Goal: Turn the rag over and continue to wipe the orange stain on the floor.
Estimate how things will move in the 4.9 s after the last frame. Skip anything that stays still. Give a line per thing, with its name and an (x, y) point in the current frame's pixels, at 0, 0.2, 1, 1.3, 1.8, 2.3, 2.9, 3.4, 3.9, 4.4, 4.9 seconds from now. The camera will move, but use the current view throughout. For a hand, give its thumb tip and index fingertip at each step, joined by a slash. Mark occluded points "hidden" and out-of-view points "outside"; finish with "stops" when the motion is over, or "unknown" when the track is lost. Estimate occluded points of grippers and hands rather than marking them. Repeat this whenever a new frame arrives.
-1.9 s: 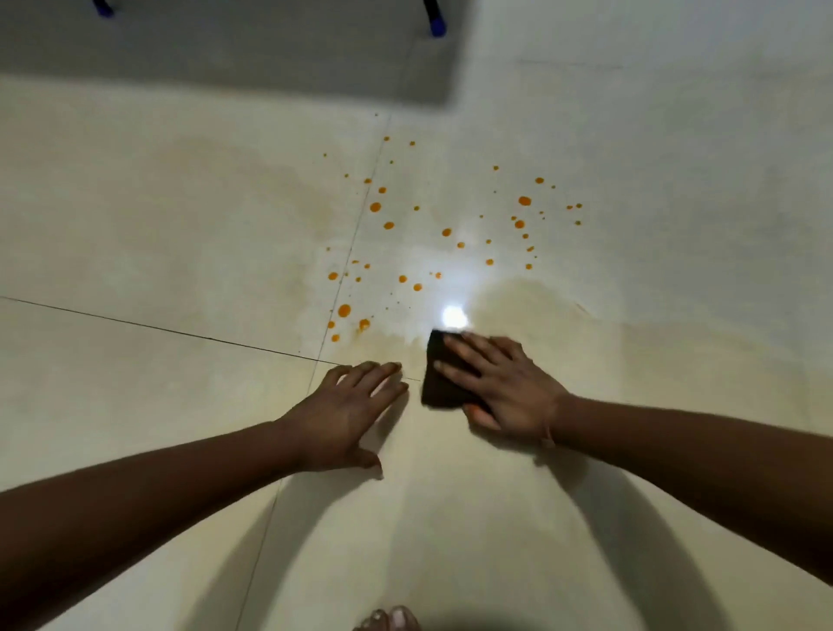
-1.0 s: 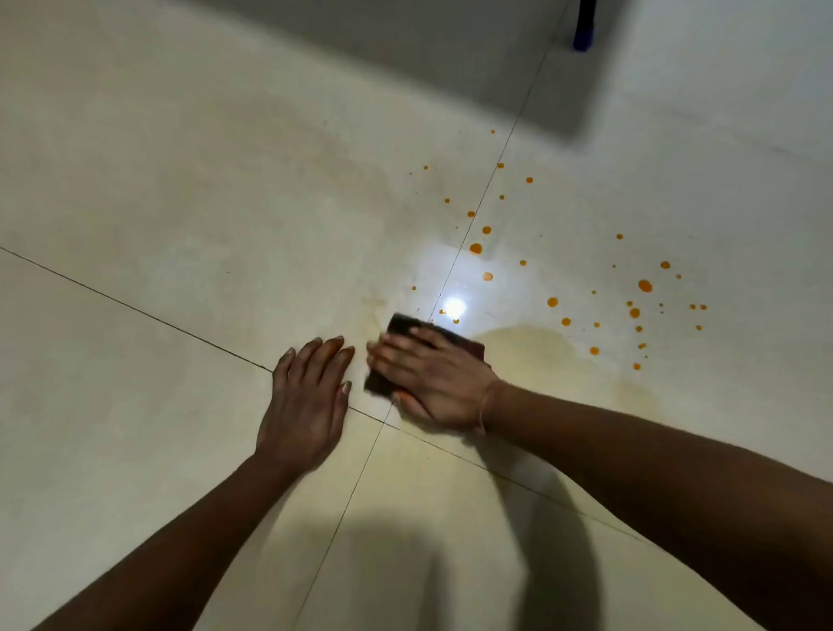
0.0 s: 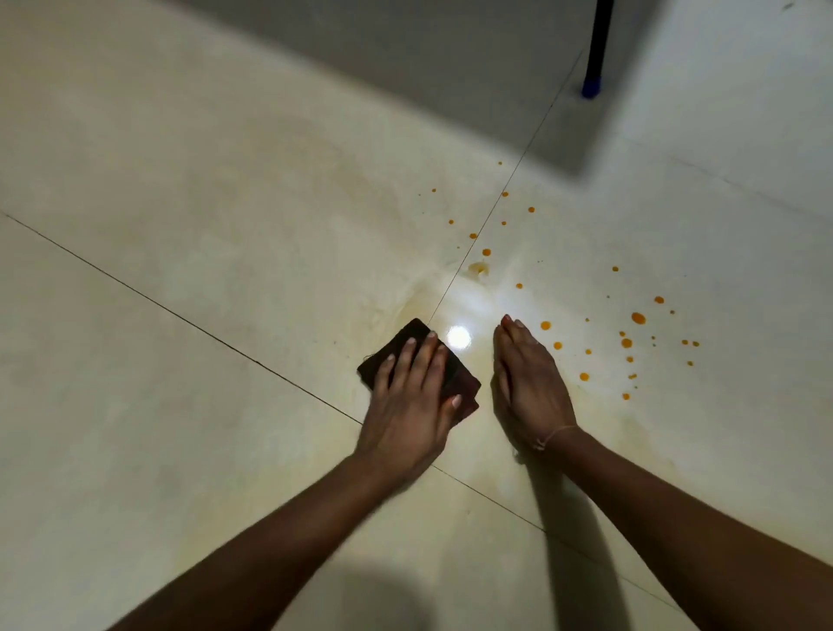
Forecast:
dark brown folded rag: (419, 373) (376, 342) (422, 229) (470, 240) (495, 159) (544, 237) (543, 252) (532, 277) (590, 330) (621, 313) (655, 268)
left hand: (449, 391)/(435, 346) (408, 349)/(380, 311) (445, 244)/(433, 207) (488, 258)/(486, 218) (518, 170)/(505, 139) (565, 262)/(567, 224) (560, 273)/(563, 234) (550, 298)/(556, 257) (610, 361)/(616, 312) (637, 343)/(645, 302) (686, 298)/(682, 260)
right hand: (504, 358)/(503, 325) (501, 364)/(502, 328) (506, 368)/(510, 330) (508, 369)/(508, 333) (501, 367)/(505, 327) (508, 369)/(509, 333) (508, 367)/(510, 332) (561, 387)/(551, 363) (683, 418)/(701, 397) (684, 424)/(700, 399) (691, 430)/(705, 401)

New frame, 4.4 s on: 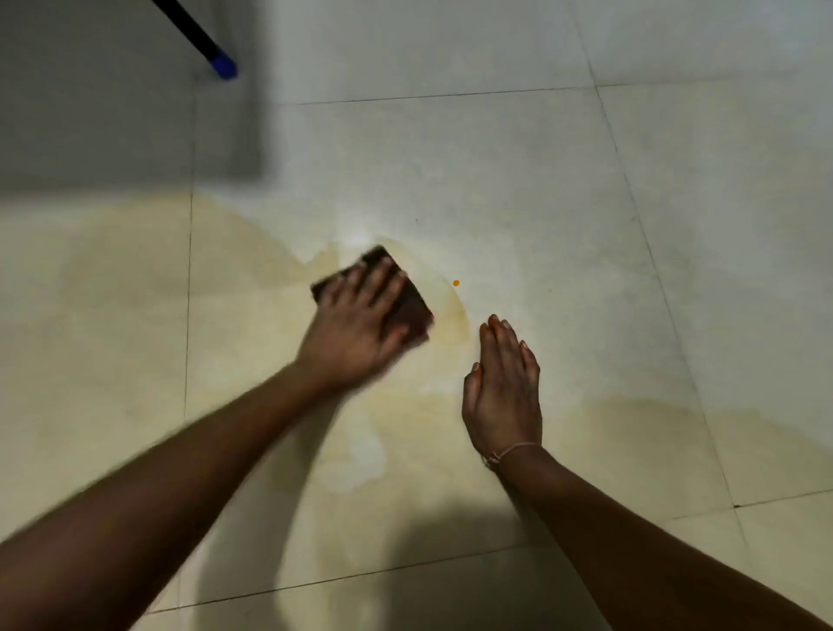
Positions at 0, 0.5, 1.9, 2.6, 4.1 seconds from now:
dark brown folded rag: (372, 299) (381, 232) (354, 345) (377, 352) (262, 396)
left hand: (400, 321)/(391, 271) (421, 247)/(403, 206) (345, 364)/(343, 349) (331, 307)/(320, 283) (314, 416)/(311, 358)
right hand: (480, 367)/(487, 329) (488, 369)/(491, 328) (487, 367)/(494, 330) (486, 368)/(491, 330) (402, 391)/(394, 352)

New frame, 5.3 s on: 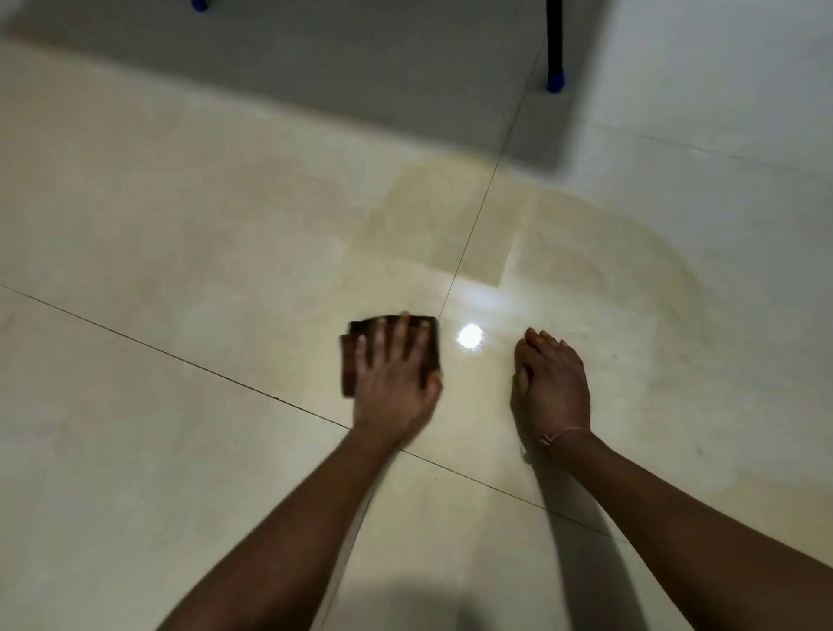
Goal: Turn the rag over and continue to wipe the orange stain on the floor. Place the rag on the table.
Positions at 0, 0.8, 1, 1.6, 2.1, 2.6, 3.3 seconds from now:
dark brown folded rag: (389, 356) (579, 421) (591, 431) (483, 418) outside hidden hidden
left hand: (430, 370)/(416, 324) (574, 411)/(563, 361) (541, 364)/(545, 337) (435, 342)/(449, 309) (525, 463)/(546, 455) unknown
right hand: (529, 367)/(519, 356) (583, 397)/(572, 371) (593, 420)/(604, 376) (448, 448)/(439, 404) (805, 498)/(771, 503) unknown

